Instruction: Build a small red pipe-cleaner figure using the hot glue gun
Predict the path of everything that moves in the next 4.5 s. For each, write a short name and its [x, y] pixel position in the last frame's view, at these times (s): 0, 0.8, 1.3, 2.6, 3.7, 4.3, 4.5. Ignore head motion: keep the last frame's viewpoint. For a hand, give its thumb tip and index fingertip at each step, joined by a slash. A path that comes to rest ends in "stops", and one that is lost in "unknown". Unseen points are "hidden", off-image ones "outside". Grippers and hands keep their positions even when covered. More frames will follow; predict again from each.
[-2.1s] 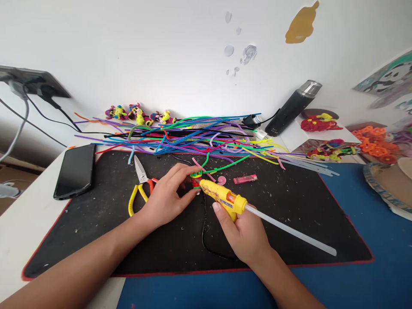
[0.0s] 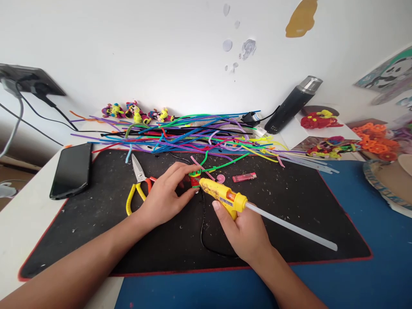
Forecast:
right hand: [216, 201]/[221, 217] [217, 201]/[223, 218] [217, 202]/[222, 217] [217, 202]/[219, 214] [217, 201]/[217, 209] [217, 201]/[219, 212] [218, 202]/[219, 213]

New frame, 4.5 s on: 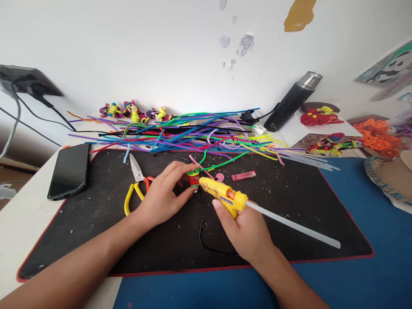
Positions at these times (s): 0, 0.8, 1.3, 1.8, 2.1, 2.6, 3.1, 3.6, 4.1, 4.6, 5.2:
yellow hot glue gun: [225, 196] [256, 186] [265, 186] [262, 188] stops
left hand: [192, 185]/[200, 169] [193, 180]/[194, 162] [193, 181]/[194, 163] [193, 182]/[196, 163] [193, 182]/[195, 163] [193, 183]/[196, 163] [193, 183]/[197, 164] [195, 185]/[202, 170] [197, 188]/[204, 172] [195, 186]/[200, 168] [192, 186]/[201, 168]
right hand: [216, 201]/[218, 212] [249, 183]/[238, 194] [260, 185]/[253, 192] [246, 207]/[248, 212] [208, 204]/[206, 206] [206, 202]/[203, 202] [206, 202]/[203, 204] [204, 183]/[202, 185] [203, 182]/[201, 184] [208, 200]/[206, 202] [207, 203]/[204, 204]

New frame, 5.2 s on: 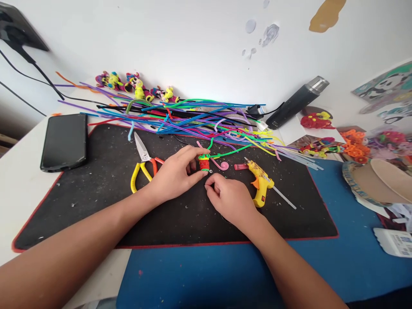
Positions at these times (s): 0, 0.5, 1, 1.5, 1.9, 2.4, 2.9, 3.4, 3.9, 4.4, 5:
left hand: [201, 171]/[210, 154] [201, 171]/[210, 155] [200, 172]/[210, 155] [202, 171]/[211, 156] [205, 174]/[213, 158] [205, 177]/[216, 162] stops
right hand: [211, 188]/[208, 189] [211, 188]/[208, 189] [210, 187]/[208, 188] [213, 180]/[214, 182] [215, 175]/[217, 181] [216, 173]/[213, 175] [215, 173]/[213, 175] [215, 173]/[212, 175] [215, 172]/[210, 172] stops

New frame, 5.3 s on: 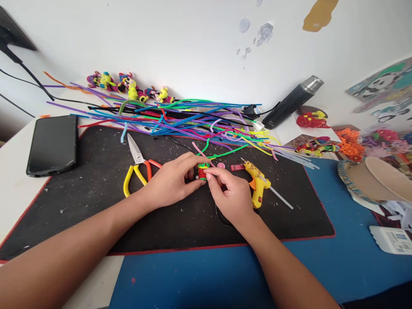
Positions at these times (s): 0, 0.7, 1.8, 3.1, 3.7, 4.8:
red and green pipe-cleaner figure: [202, 172] [203, 172] [205, 163] [206, 169] stops
left hand: [201, 179]/[211, 164] [201, 179]/[212, 164] [206, 176]/[208, 151] [199, 169]/[199, 172] [199, 169]/[198, 174] [206, 169]/[195, 172]
right hand: [211, 176]/[204, 173] [212, 177]/[203, 174] [211, 167]/[217, 182] [210, 173]/[207, 180] [209, 174]/[206, 180] [207, 176]/[206, 183]

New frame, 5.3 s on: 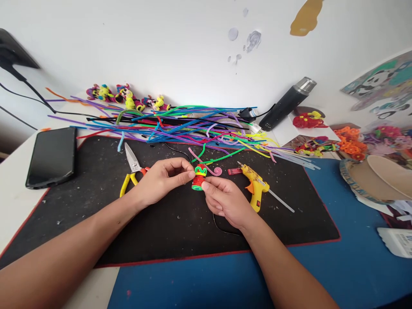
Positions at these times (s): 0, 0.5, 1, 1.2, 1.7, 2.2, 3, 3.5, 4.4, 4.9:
left hand: [200, 174]/[191, 178] [199, 176]/[199, 168] [199, 175]/[198, 169] [197, 173]/[200, 168] [197, 176]/[202, 167] [198, 176]/[201, 169] [200, 172]/[201, 169] [203, 192]/[206, 167] stops

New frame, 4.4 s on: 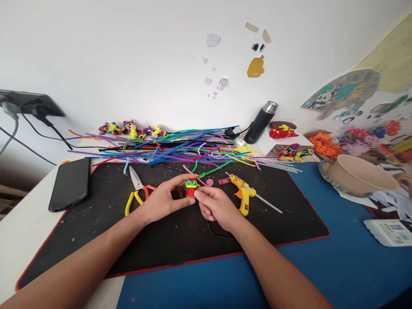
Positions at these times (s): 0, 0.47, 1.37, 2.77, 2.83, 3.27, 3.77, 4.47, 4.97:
red and green pipe-cleaner figure: [191, 190] [192, 191] [191, 190] [191, 190] [191, 189] [190, 188] [191, 190] [176, 171] [180, 174]
left hand: [196, 200]/[198, 177] [196, 201]/[199, 179] [192, 192]/[197, 179] [195, 200]/[197, 179] [194, 200]/[197, 179] [196, 198]/[197, 178] [196, 199]/[198, 180] [186, 176]/[180, 165] [188, 179]/[183, 165]
right hand: [193, 190]/[193, 198] [193, 191]/[195, 199] [190, 194]/[191, 200] [193, 193]/[194, 200] [193, 191]/[192, 198] [194, 190]/[193, 197] [192, 193]/[193, 199] [213, 175]/[212, 181] [194, 196]/[192, 196]

